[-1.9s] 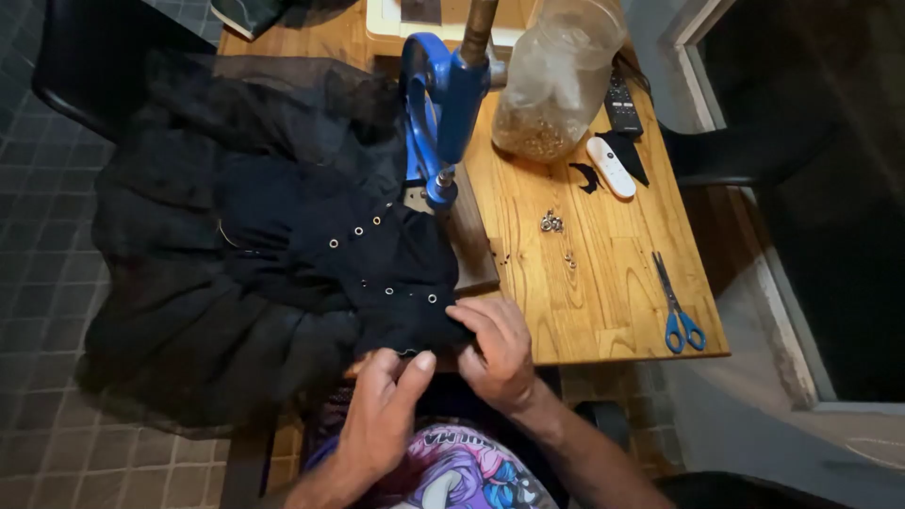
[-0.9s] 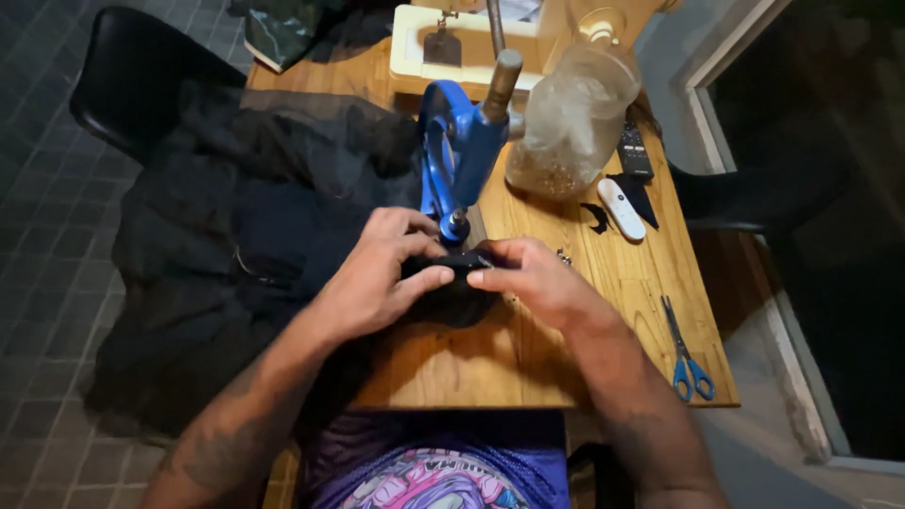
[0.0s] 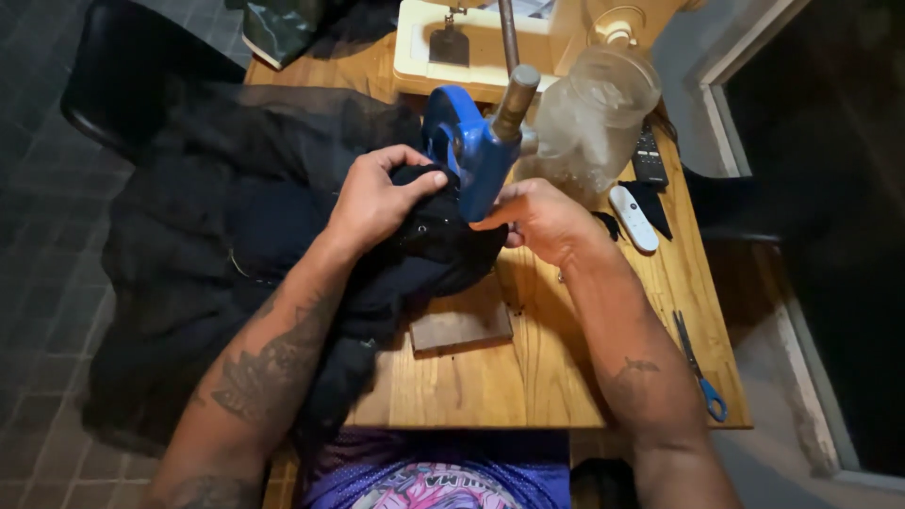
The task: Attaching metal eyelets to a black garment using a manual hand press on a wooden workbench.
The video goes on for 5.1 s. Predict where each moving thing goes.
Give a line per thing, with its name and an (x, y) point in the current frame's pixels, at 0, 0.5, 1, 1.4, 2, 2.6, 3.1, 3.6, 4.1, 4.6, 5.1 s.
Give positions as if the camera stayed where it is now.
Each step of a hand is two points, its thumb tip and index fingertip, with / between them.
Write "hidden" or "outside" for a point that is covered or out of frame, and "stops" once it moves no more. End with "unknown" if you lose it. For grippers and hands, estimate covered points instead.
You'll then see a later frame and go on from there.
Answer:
metal press lever with blue grip: (508, 31) (508, 31) (508, 31) (508, 31) (508, 31) (508, 31) outside (680, 69) (659, 240) (661, 215) outside
left hand: (441, 176)/(433, 168) (432, 178)/(420, 166) (443, 216)/(455, 202) (458, 237)/(456, 222) (461, 244)/(467, 232) (463, 239)/(467, 227) (460, 240)/(464, 233) (458, 240)/(461, 230) stops
right hand: (472, 228)/(477, 213) (461, 226)/(461, 208) (459, 233)/(463, 216) (465, 234)/(475, 221) (472, 240)/(490, 232) (511, 116)/(507, 93) outside (852, 91)/(645, 75) (770, 373)/(623, 255) (770, 338)/(630, 247) outside

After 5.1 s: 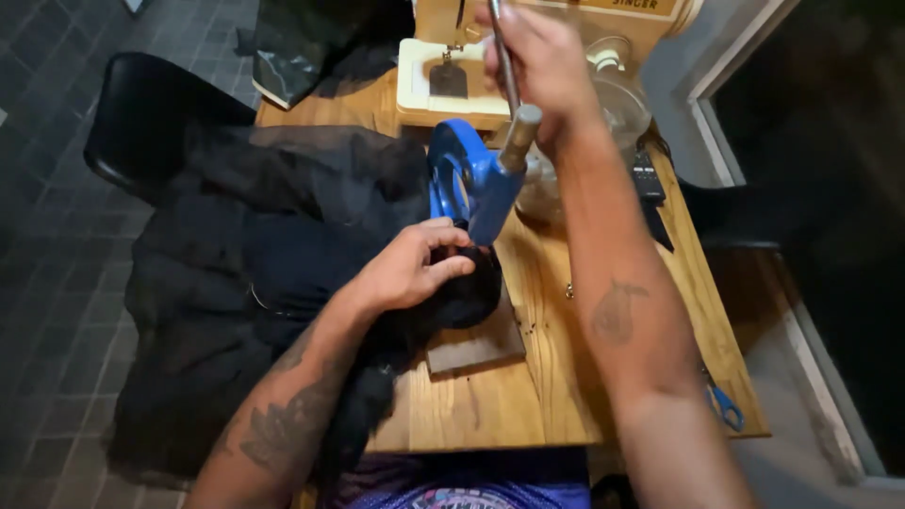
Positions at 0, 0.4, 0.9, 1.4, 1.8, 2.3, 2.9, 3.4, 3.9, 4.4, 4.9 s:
black dress with tulle skirt: (286, 283) (294, 278) (297, 280) (298, 289) (318, 304) (334, 316) (336, 314) (339, 319) (340, 317) (352, 322) (346, 315)
metal press lever with blue grip: (499, 31) (513, 64) (513, 64) hidden hidden hidden hidden hidden hidden hidden hidden
left hand: (472, 259)/(471, 254) (475, 263)/(464, 201) (475, 254)/(459, 206) (421, 249)/(423, 262) (430, 418)/(441, 404) outside/(486, 504) (472, 455)/(460, 408) (431, 436)/(396, 428) (411, 356)/(393, 355) (251, 390)/(266, 366) (375, 361)/(360, 314)
right hand: (506, 5)/(489, 31) (494, 232)/(492, 232) (532, 205)/(517, 204) (528, 296)/(515, 286) (516, 343)/(526, 342) (565, 352)/(574, 353) (564, 394)/(571, 358) (587, 377)/(586, 366) (584, 372)/(586, 359) (612, 340)/(610, 336) (609, 328)/(607, 327)

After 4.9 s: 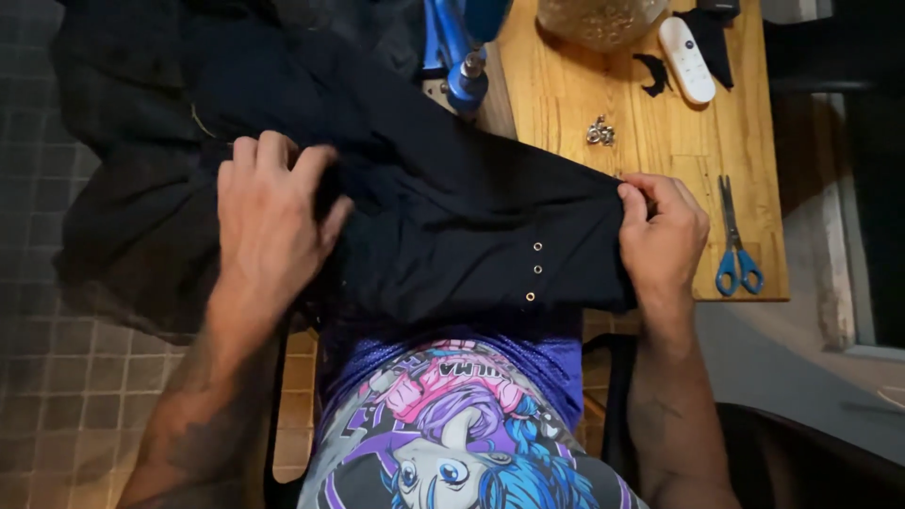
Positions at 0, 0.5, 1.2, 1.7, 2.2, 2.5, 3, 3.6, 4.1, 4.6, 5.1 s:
black dress with tulle skirt: (311, 156) (356, 156) (338, 163) (305, 176) (299, 189) (289, 192) (284, 182) (278, 191) (278, 174) (280, 161) (290, 135)
left hand: (350, 211)/(326, 153) (161, 32)/(128, 18) (266, 235)/(289, 189) (345, 249)/(292, 249) (243, 274)/(243, 270) (209, 300)/(199, 290) (270, 294)/(322, 207) (326, 274)/(331, 238) (433, 211)/(429, 194) (526, 197)/(548, 155) (482, 245)/(490, 208)
right hand: (629, 185)/(626, 183) (636, 158)/(633, 158) (495, 320)/(487, 311) (507, 288)/(518, 251) (528, 297)/(554, 190) (538, 305)/(558, 190) (515, 287)/(539, 181) (530, 244)/(545, 179) (588, 206)/(618, 198) (642, 196)/(650, 196) (650, 260)/(658, 259)

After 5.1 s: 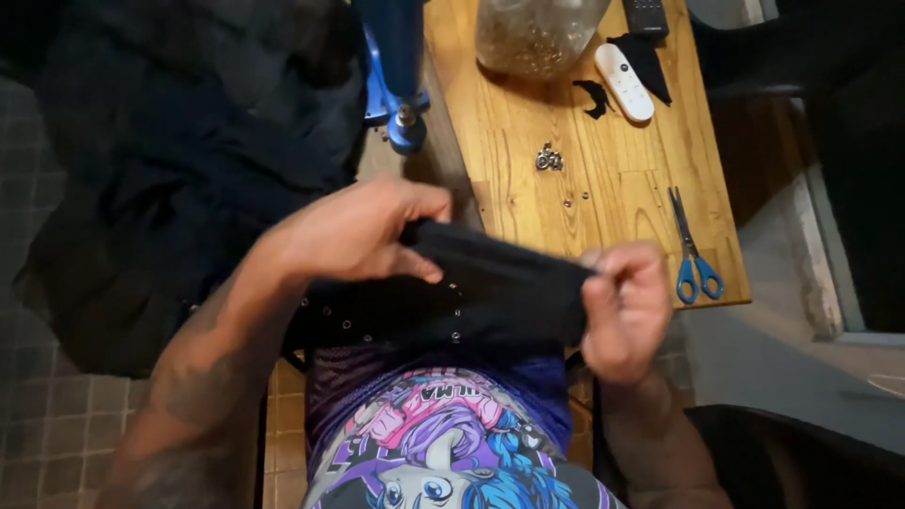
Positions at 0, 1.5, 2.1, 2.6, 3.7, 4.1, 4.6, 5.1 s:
black dress with tulle skirt: (233, 198) (170, 177) (157, 172) (143, 173) (148, 179) stops
small metal eyelet: hidden (539, 153) hidden hidden (392, 100) (401, 102) (402, 111) hidden
left hand: (434, 279)/(439, 243) (336, 270)/(360, 267) (332, 263)/(351, 267) (322, 262)/(344, 268) (312, 270)/(328, 279) (297, 270)/(323, 274) (291, 280)/(336, 269) (281, 282)/(345, 257)
right hand: (591, 281)/(602, 278) (543, 153)/(544, 150) (479, 162)/(486, 165) (385, 207)/(369, 200) (404, 107)/(404, 97) (407, 113)/(409, 95) (409, 117)/(409, 97) (412, 113)/(424, 90)

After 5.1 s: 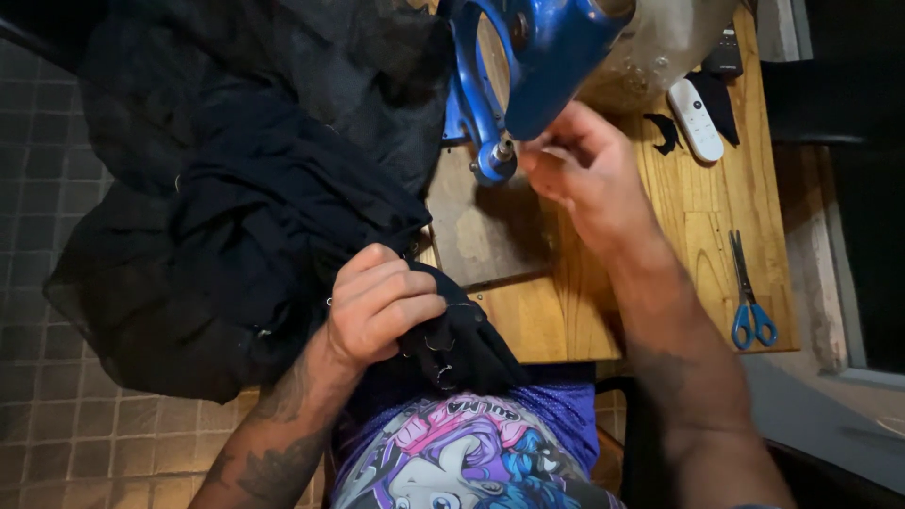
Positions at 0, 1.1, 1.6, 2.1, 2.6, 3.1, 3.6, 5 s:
black dress with tulle skirt: (262, 215) (291, 263) (298, 288) (289, 261) (300, 235) (295, 230) (278, 225) (313, 262)
left hand: (399, 340)/(446, 305) (490, 353)/(470, 225) (508, 441)/(512, 279) (499, 327)/(495, 300) (473, 163)/(480, 175) (475, 150)/(480, 167) (486, 217)/(475, 204) (403, 385)/(413, 378)
right hand: (521, 156)/(534, 131) (549, 411)/(548, 420) (521, 433)/(528, 398) (520, 240)/(526, 256) (541, 189)/(548, 198) (536, 173)/(542, 178) (498, 150)/(513, 137) (525, 416)/(521, 412)

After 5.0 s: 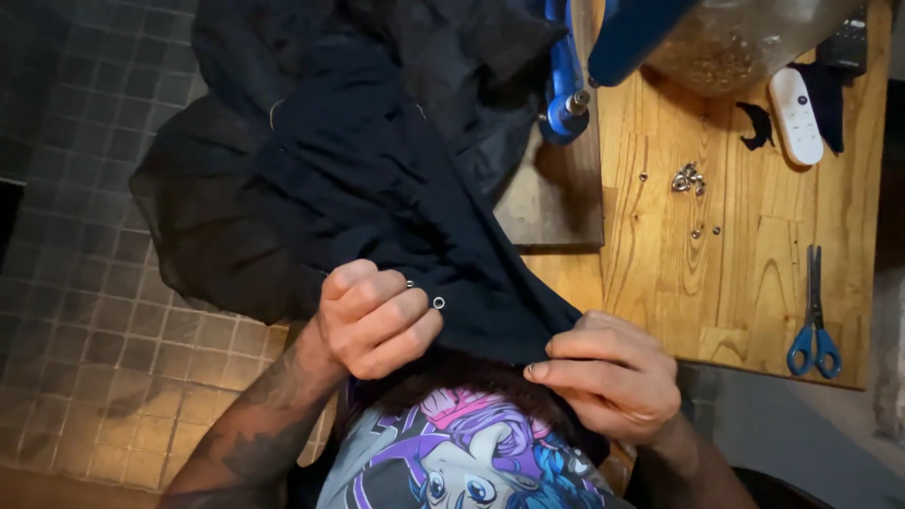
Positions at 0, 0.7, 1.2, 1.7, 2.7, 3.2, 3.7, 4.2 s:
black dress with tulle skirt: (361, 177) (360, 175) (352, 182) (356, 178) (341, 151) (339, 160) (342, 146) (335, 147)
small metal eyelet: (529, 370) (520, 349) (484, 341) (487, 332) hidden hidden hidden hidden
left hand: (424, 313)/(434, 312) (423, 356)/(444, 343) (433, 357)/(449, 344) (455, 355)/(481, 329) (534, 225)/(541, 201) (571, 166)/(556, 110) (591, 121)/(554, 86) (581, 116)/(555, 93)
right hand: (540, 373)/(536, 368) (525, 358)/(526, 347) (494, 350)/(490, 347) (496, 351)/(492, 339) (551, 229)/(564, 205) (577, 160)/(585, 147) (587, 96)/(591, 100) (573, 97)/(587, 93)

